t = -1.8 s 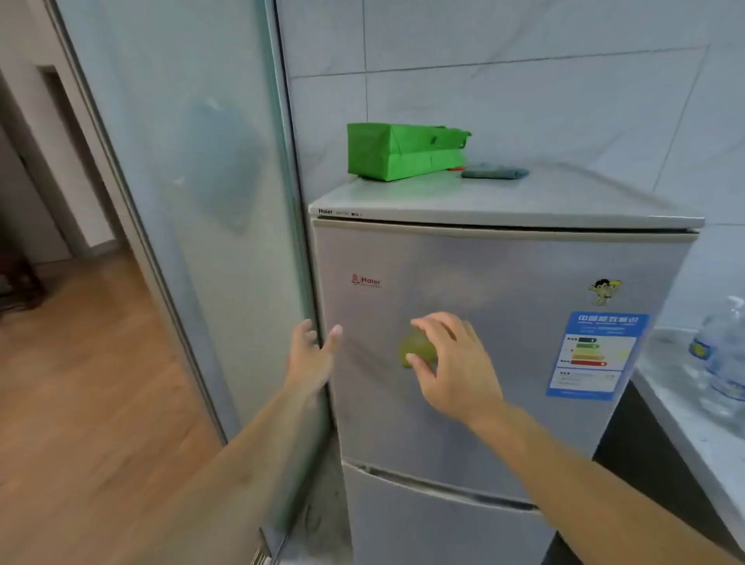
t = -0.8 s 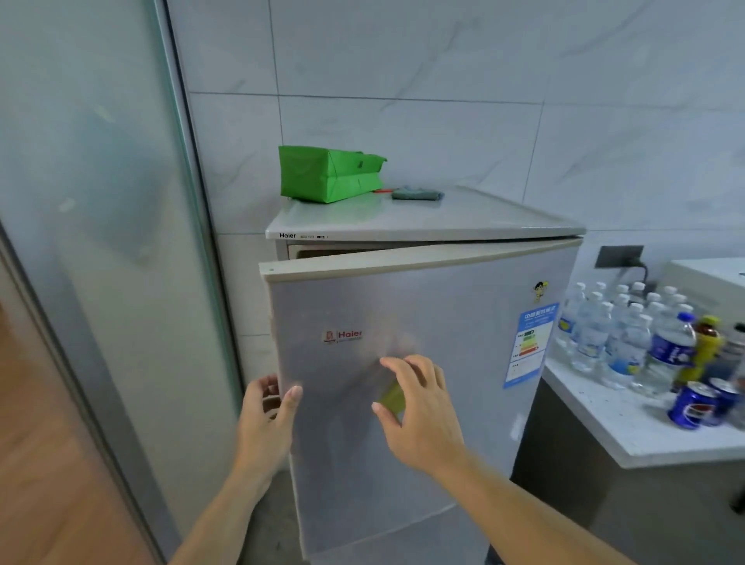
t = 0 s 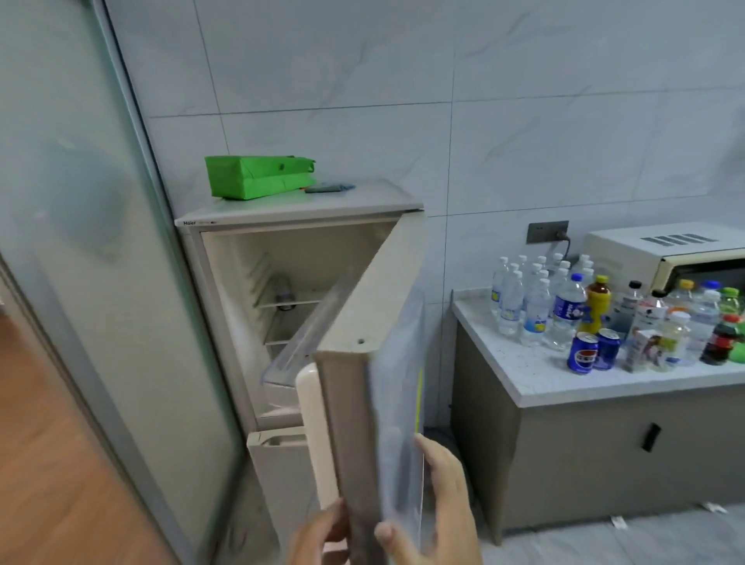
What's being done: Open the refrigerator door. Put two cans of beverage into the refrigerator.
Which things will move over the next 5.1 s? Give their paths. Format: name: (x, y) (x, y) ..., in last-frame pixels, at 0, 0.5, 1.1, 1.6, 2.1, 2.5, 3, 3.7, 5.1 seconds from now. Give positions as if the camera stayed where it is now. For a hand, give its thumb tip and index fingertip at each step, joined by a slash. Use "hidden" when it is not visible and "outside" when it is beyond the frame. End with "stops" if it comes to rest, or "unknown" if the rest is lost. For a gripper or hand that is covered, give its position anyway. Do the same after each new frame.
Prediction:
silver upper refrigerator door: (372, 390) (530, 386) (532, 344) (501, 333) (494, 335) (488, 354) stops
blue Pepsi can: (582, 353) (582, 353) (582, 353) (582, 353) (582, 353) (582, 353) (582, 353) (580, 350) outside
blue Pepsi can: (605, 348) (605, 348) (605, 348) (605, 348) (605, 348) (605, 348) (605, 348) (605, 343) (730, 520)
left hand: (351, 498)/(348, 508) (488, 532)/(486, 483) (546, 499)/(543, 467) (611, 479)/(610, 448) (662, 474)/(670, 445) (703, 426)/(696, 409) (645, 367)/(610, 367) (598, 351)/(565, 345) outside
right hand: (370, 535)/(407, 443) (681, 459)/(661, 464) (698, 349)/(672, 346) (685, 348)/(660, 343) (684, 347)/(663, 349) (693, 360)/(687, 363) (655, 354)/(647, 343) (601, 351)/(602, 333) (702, 500)/(686, 514)

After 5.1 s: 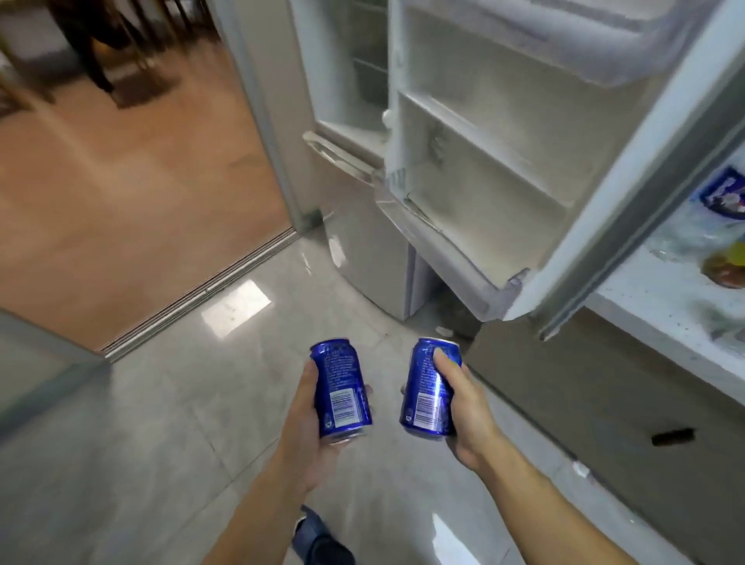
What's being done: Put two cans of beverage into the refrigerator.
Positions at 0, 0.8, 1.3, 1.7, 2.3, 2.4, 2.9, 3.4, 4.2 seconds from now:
blue Pepsi can: (340, 389) (174, 227) (255, 105) (295, 54) (304, 40) (304, 41) (309, 46) (333, 40) (380, 32)
blue Pepsi can: (430, 388) (227, 227) (298, 118) (342, 48) (368, 14) (373, 17) outside outside hidden
left hand: (318, 363)/(358, 371) (153, 205)/(190, 220) (255, 96)/(265, 102) (295, 50)/(303, 50) (308, 52)/(302, 23) (308, 52)/(304, 24) (311, 54)/(312, 34) (330, 41)/(338, 34) (294, 45)/(302, 46)
right hand: (428, 357)/(419, 361) (219, 206)/(241, 225) (301, 117)/(309, 122) (337, 52)/(360, 50) (364, 27)/(377, 17) (373, 28)/(387, 18) (368, 27)/(361, 18) (316, 54)/(338, 35) (366, 42)/(385, 36)

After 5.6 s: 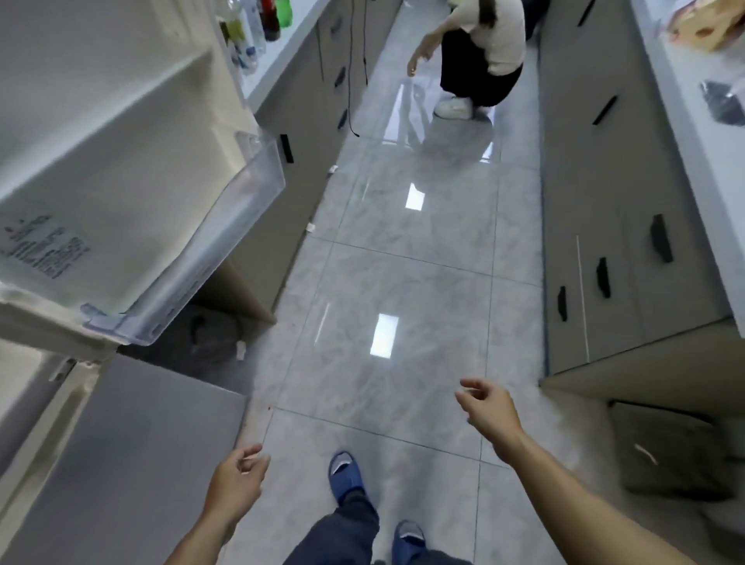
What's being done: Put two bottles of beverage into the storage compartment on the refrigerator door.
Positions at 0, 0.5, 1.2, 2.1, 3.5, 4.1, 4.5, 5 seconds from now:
small cola bottle with red cap: (269, 17) (269, 17) (269, 17) (269, 17) (269, 17) (269, 17) (265, 9) (284, 37)
left hand: (265, 461)/(263, 451) (311, 339)/(309, 337) (336, 244)/(333, 247) (280, 88)/(272, 85) (229, 46)/(200, 56) (285, 1)/outside outside (291, 13)/(276, 33)
right hand: (458, 394)/(459, 384) (502, 417)/(505, 417) (463, 190)/(464, 191) (322, 65)/(318, 67) (251, 35)/(244, 26) outside outside (290, 10)/(286, 11)

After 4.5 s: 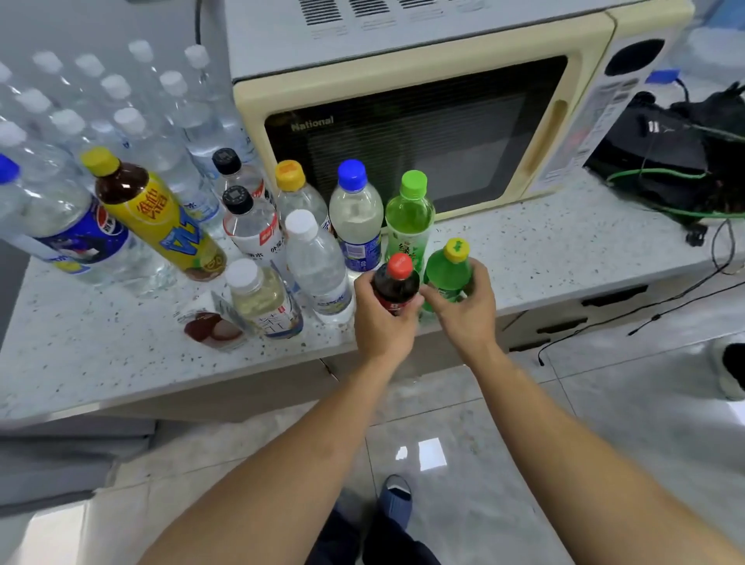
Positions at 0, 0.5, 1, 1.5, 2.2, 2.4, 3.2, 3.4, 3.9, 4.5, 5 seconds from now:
small cola bottle with red cap: (396, 287) (298, 391) outside outside outside outside outside outside outside stops
small green soda bottle with yellow cap: (447, 275) (382, 352) outside outside outside outside outside outside outside stops
left hand: (422, 297)/(385, 275) (312, 396)/(300, 369) outside outside outside outside outside outside outside outside outside
right hand: (421, 287)/(450, 265) (359, 363)/(371, 346) outside outside outside outside outside outside outside outside outside

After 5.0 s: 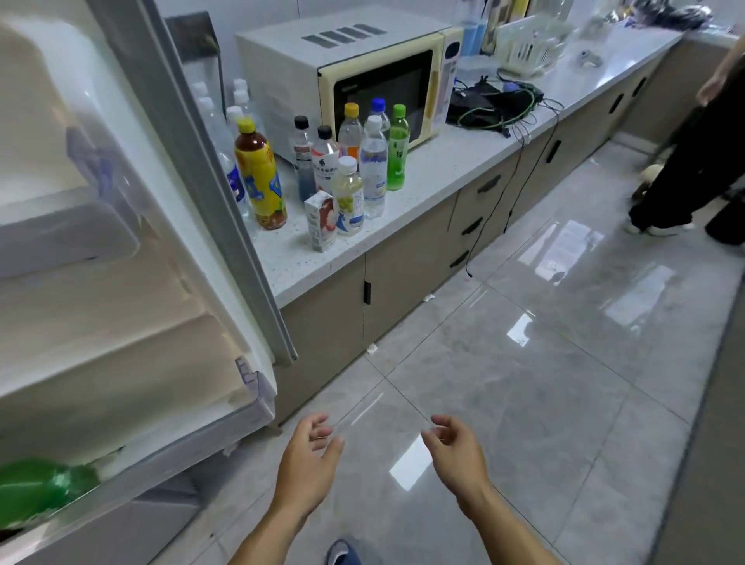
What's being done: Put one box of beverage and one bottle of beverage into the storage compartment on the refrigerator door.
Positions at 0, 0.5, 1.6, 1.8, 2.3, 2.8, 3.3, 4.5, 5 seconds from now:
small white and brown drink carton: (320, 220) (320, 220) (320, 221) (318, 230) (344, 277) (348, 393) (313, 524) (100, 447) (105, 447)
pale yellow drink bottle with wide white cap: (347, 197) (347, 197) (347, 188) (346, 189) (370, 232) (401, 330) (403, 401) (171, 395) (171, 405)
left hand: (339, 440)/(330, 419) (348, 328)/(338, 312) (333, 225)/(321, 220) (328, 235)/(320, 229) (334, 268)/(347, 267) (366, 387)/(358, 380) (320, 503)/(306, 488) (110, 454)/(96, 431) (89, 443)/(94, 407)
right hand: (425, 431)/(429, 420) (382, 307)/(385, 297) (336, 200)/(343, 166) (337, 200)/(344, 167) (360, 227)/(371, 206) (393, 328)/(399, 304) (397, 409)/(396, 371) (152, 436)/(141, 372) (142, 427)/(144, 382)

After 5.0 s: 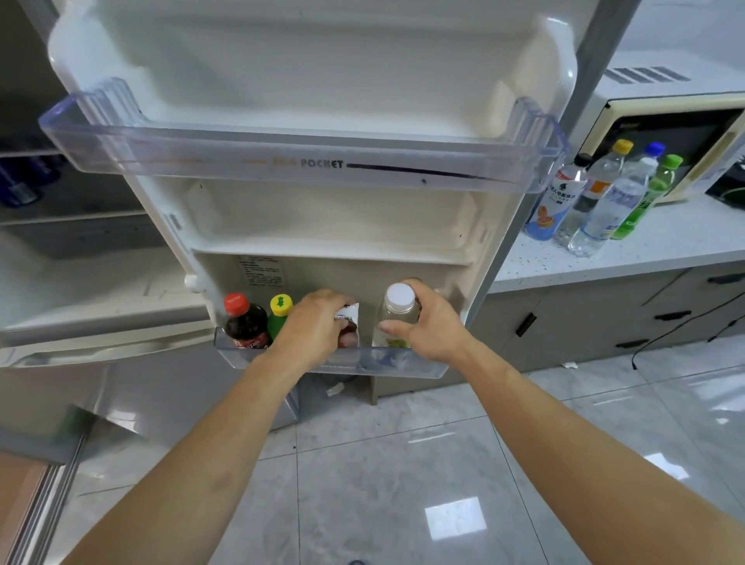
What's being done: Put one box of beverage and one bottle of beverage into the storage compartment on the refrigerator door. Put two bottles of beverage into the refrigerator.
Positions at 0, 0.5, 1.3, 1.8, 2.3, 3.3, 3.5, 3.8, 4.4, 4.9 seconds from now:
clear bottle with blue cap and dark blue Pepsi label: (464, 177) (464, 177) (464, 177) (464, 177) (464, 177) (464, 177) (464, 177) (461, 176) (483, 200) (471, 205)
lemon tea bottle with yellow label and cap: (497, 179) (497, 179) (497, 179) (497, 179) (497, 179) (497, 179) (497, 179) (497, 179) (522, 195) (515, 203)
left hand: (344, 317)/(352, 295) (339, 321)/(349, 302) (373, 346)/(380, 331) (523, 380)/(528, 364) (606, 367)/(611, 353) (518, 195)/(518, 180) (490, 164)/(468, 154) (493, 136)/(463, 129) (504, 154)/(497, 150) (525, 196)/(479, 178)
right hand: (380, 325)/(391, 295) (377, 328)/(381, 294) (467, 342)/(467, 330) (581, 395)/(593, 382) (669, 386)/(671, 373) (579, 199)/(579, 187) (545, 162)/(545, 144) (507, 141)/(507, 134) (539, 156)/(542, 152) (521, 195)/(530, 170)

